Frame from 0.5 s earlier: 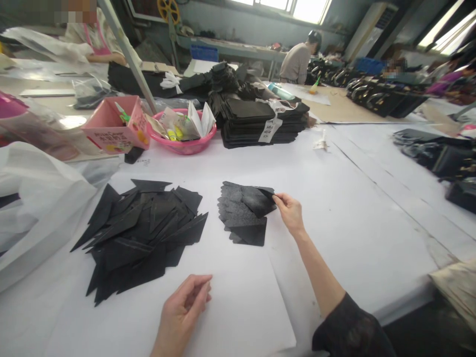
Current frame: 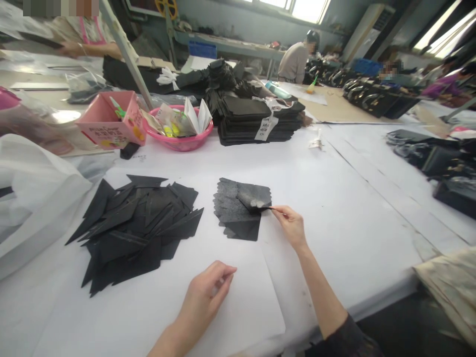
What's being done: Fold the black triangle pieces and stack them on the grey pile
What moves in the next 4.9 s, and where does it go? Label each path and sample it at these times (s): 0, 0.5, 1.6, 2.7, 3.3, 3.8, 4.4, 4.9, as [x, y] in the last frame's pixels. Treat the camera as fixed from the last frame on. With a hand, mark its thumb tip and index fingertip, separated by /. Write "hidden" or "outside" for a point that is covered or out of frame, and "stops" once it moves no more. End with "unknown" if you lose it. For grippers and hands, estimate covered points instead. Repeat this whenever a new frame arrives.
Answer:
black triangle piece: [254, 201] [306, 193] [304, 244] [260, 239] stops
black triangle piece: [246, 230] hidden [246, 259] [234, 302] [231, 311] [227, 314] [226, 318] [225, 320]
left hand: [230, 276]/[237, 275] [263, 223]/[263, 212] [248, 260]/[244, 264] [219, 309]/[223, 312] [220, 302]/[220, 308] [216, 303]/[226, 288] [219, 304]/[224, 299] [217, 303]/[224, 291]
right hand: [275, 208]/[274, 207] [313, 198]/[308, 202] [322, 257]/[317, 260] [232, 332]/[222, 334] [232, 306]/[236, 299] [234, 305]/[232, 297] [234, 306]/[229, 298] [234, 306]/[226, 298]

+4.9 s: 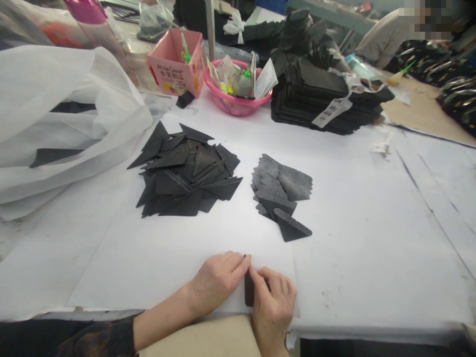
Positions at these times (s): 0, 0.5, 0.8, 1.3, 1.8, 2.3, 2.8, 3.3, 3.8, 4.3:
black triangle piece: [249, 285] [249, 285] [249, 285] [249, 285] [245, 277] [248, 278] [248, 278] [249, 279] [245, 272] [249, 269]
right hand: [258, 277]/[251, 267] [258, 278]/[251, 268] [258, 277]/[250, 268] [257, 278]/[250, 269] [254, 265]/[247, 257] [257, 277]/[252, 265] [257, 277]/[251, 264] [262, 279]/[256, 270] [257, 274]/[252, 261] [263, 278]/[258, 268]

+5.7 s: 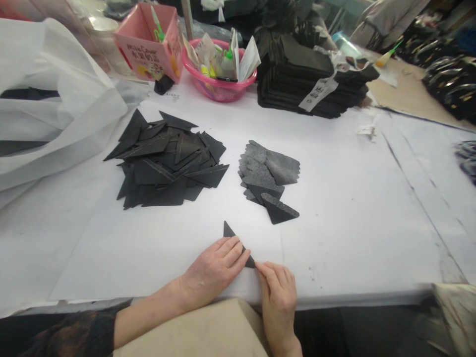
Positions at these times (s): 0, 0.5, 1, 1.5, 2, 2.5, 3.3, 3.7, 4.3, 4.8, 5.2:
left hand: [241, 261]/[249, 252] [244, 265]/[252, 256] [244, 267]/[253, 258] [246, 268]/[253, 260] [246, 269]/[255, 262] [245, 271]/[256, 263] [243, 272]/[253, 265] [231, 252]/[237, 242] [233, 253]/[233, 239] stops
right hand: [261, 271]/[256, 263] [261, 272]/[255, 265] [261, 272]/[257, 268] [262, 273]/[257, 268] [262, 273]/[259, 268] [264, 277]/[258, 269] [261, 275]/[257, 262] [261, 278]/[255, 264] [251, 266]/[246, 252] [263, 282]/[254, 267] [264, 280]/[262, 273]

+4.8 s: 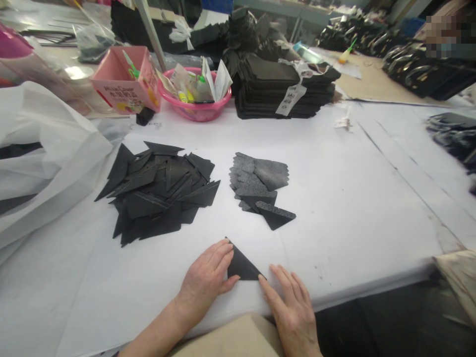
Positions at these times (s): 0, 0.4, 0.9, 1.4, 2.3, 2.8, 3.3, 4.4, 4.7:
black triangle piece: [274, 216] [274, 216] [274, 216] [274, 216] [257, 275] [255, 278] stops
black triangle piece: [241, 265] [242, 264] [234, 261] [199, 237] [142, 192] stops
left hand: [235, 268]/[234, 254] [236, 269]/[234, 254] [229, 263]/[220, 236] [197, 231]/[193, 230] [243, 264]/[244, 268] [243, 262]/[248, 256] [242, 265]/[247, 262] [241, 265]/[245, 258] [239, 264]/[244, 257]
right hand: [273, 292]/[261, 278] [272, 290]/[270, 283] [250, 269]/[250, 265] [261, 248]/[260, 255] [263, 269]/[258, 260] [260, 270]/[254, 261] [262, 273]/[252, 264] [259, 274]/[250, 263] [258, 273]/[249, 262]

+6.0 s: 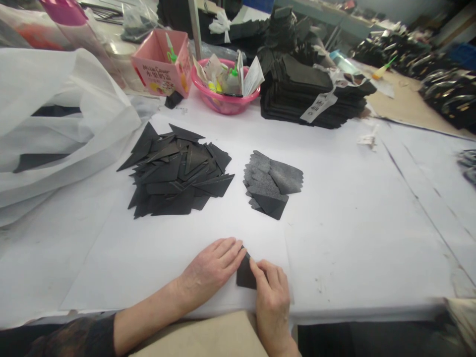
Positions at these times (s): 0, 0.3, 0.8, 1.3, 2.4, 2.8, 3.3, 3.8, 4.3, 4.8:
black triangle piece: [245, 273] [246, 275] [249, 274] [250, 272] [249, 263] [246, 257] [244, 252] [243, 249] stops
left hand: [235, 262]/[245, 252] [240, 264]/[249, 257] [242, 268]/[252, 260] [244, 268]/[252, 260] [246, 269]/[255, 262] [249, 273]/[256, 265] [250, 278]/[260, 269] [252, 281]/[263, 274] stops
right hand: [257, 272]/[250, 261] [257, 273]/[250, 259] [263, 280]/[256, 269] [261, 280]/[254, 266] [268, 284]/[261, 274] [270, 287]/[261, 276] [271, 288]/[265, 281] [273, 291]/[269, 284] stops

